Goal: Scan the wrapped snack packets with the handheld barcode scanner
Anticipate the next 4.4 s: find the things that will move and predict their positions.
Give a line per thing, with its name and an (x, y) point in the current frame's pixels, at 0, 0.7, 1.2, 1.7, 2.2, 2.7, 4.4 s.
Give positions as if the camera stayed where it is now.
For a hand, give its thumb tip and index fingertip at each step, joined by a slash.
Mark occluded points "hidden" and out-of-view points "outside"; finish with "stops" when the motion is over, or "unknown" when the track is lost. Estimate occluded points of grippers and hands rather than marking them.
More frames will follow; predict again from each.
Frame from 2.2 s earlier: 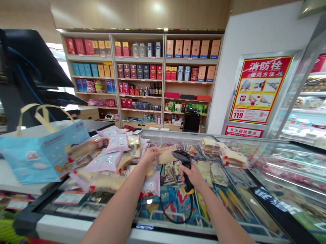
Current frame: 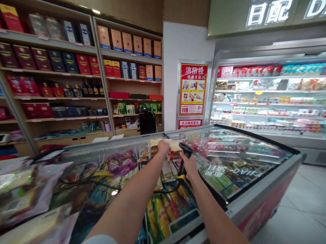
black handheld barcode scanner: (185, 154) (156, 166) (112, 184) (112, 187) (111, 188) (107, 192) (175, 150)
clear-wrapped sandwich packet: (33, 227) (33, 227) (53, 224) (78, 178) (93, 179) (85, 178) (171, 142)
left hand: (169, 146)/(168, 144) (123, 162)/(121, 161) (51, 213)/(33, 219) (59, 189)/(55, 181) (83, 187)/(80, 179) (77, 180)/(75, 181) (170, 142)/(167, 141)
right hand: (178, 151)/(182, 156) (147, 166)/(153, 169) (97, 189)/(107, 192) (96, 195)/(108, 194) (95, 197)/(107, 197) (93, 202)/(105, 206) (168, 150)/(171, 153)

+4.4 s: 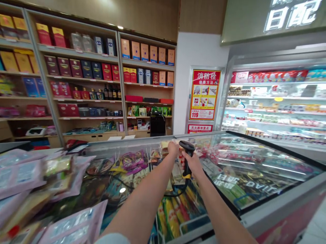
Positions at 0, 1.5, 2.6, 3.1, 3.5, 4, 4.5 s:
black handheld barcode scanner: (187, 152) (136, 180) (129, 182) (127, 183) (127, 184) (166, 164) (177, 164)
pink snack packet: (75, 227) outside (116, 168) (116, 168) (116, 168) (159, 162) hidden
left hand: (181, 144)/(179, 143) outside/(72, 233) (117, 173)/(114, 168) (119, 171)/(116, 169) (118, 171)/(116, 168) (162, 161)/(161, 162) unknown
right hand: (180, 151)/(183, 155) (125, 183)/(133, 186) (117, 190)/(124, 187) (116, 191)/(123, 191) (117, 189)/(124, 190) (157, 165)/(162, 167) (169, 165)/(173, 167)

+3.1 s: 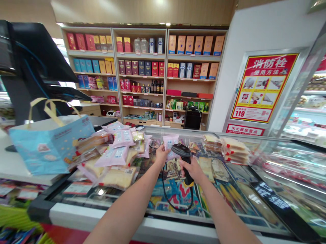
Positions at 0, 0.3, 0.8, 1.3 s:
black handheld barcode scanner: (184, 157) (185, 158) (218, 152) (230, 156)
pink snack packet: (171, 145) (170, 145) (205, 150) hidden
left hand: (173, 148)/(170, 146) (173, 148)/(169, 145) (208, 150)/(206, 151) unknown
right hand: (178, 160)/(180, 162) (179, 159)/(182, 162) (209, 151)/(213, 154) (221, 153)/(223, 157)

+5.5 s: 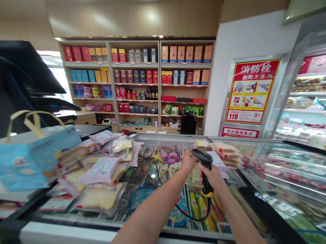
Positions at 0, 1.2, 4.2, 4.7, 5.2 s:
black handheld barcode scanner: (205, 166) (166, 168) (171, 164) (162, 168) (162, 167)
pink snack packet: (101, 169) (114, 154) (220, 159) stops
small yellow cake packet: (122, 144) hidden (119, 146) (124, 146) (129, 146)
left hand: (192, 156)/(188, 150) (122, 154)/(119, 152) (136, 142)/(131, 138) unknown
right hand: (196, 164)/(200, 168) (159, 169)/(163, 175) (163, 163)/(168, 171) (155, 167)/(159, 173) (155, 166)/(160, 173)

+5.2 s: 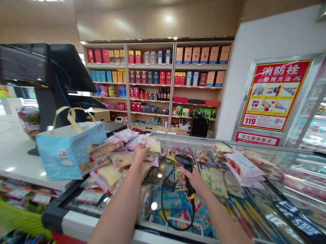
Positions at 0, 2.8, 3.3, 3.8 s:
black handheld barcode scanner: (186, 169) (232, 162) (192, 163) (188, 167)
small yellow cake packet: (152, 144) (223, 145) stops
left hand: (149, 147)/(144, 143) (205, 147)/(200, 146) (152, 150)/(145, 146) (151, 155)/(147, 153)
right hand: (179, 167)/(184, 174) (223, 158)/(226, 163) (184, 161)/(189, 167) (180, 166)/(185, 172)

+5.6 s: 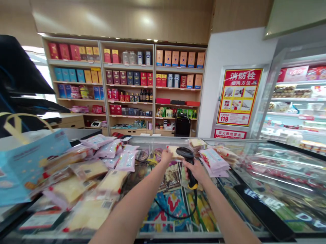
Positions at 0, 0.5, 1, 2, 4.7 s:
black handheld barcode scanner: (188, 161) (204, 162) (201, 164) (168, 167) (167, 173)
pink snack packet: (127, 160) (127, 160) (127, 160) (137, 158) (187, 155)
clear-wrapped sandwich packet: (113, 181) (113, 181) (113, 181) (113, 181) (119, 185)
right hand: (181, 161)/(185, 164) (196, 160)/(200, 164) (193, 163)/(197, 167) (160, 167)/(165, 169) (158, 174)/(164, 181)

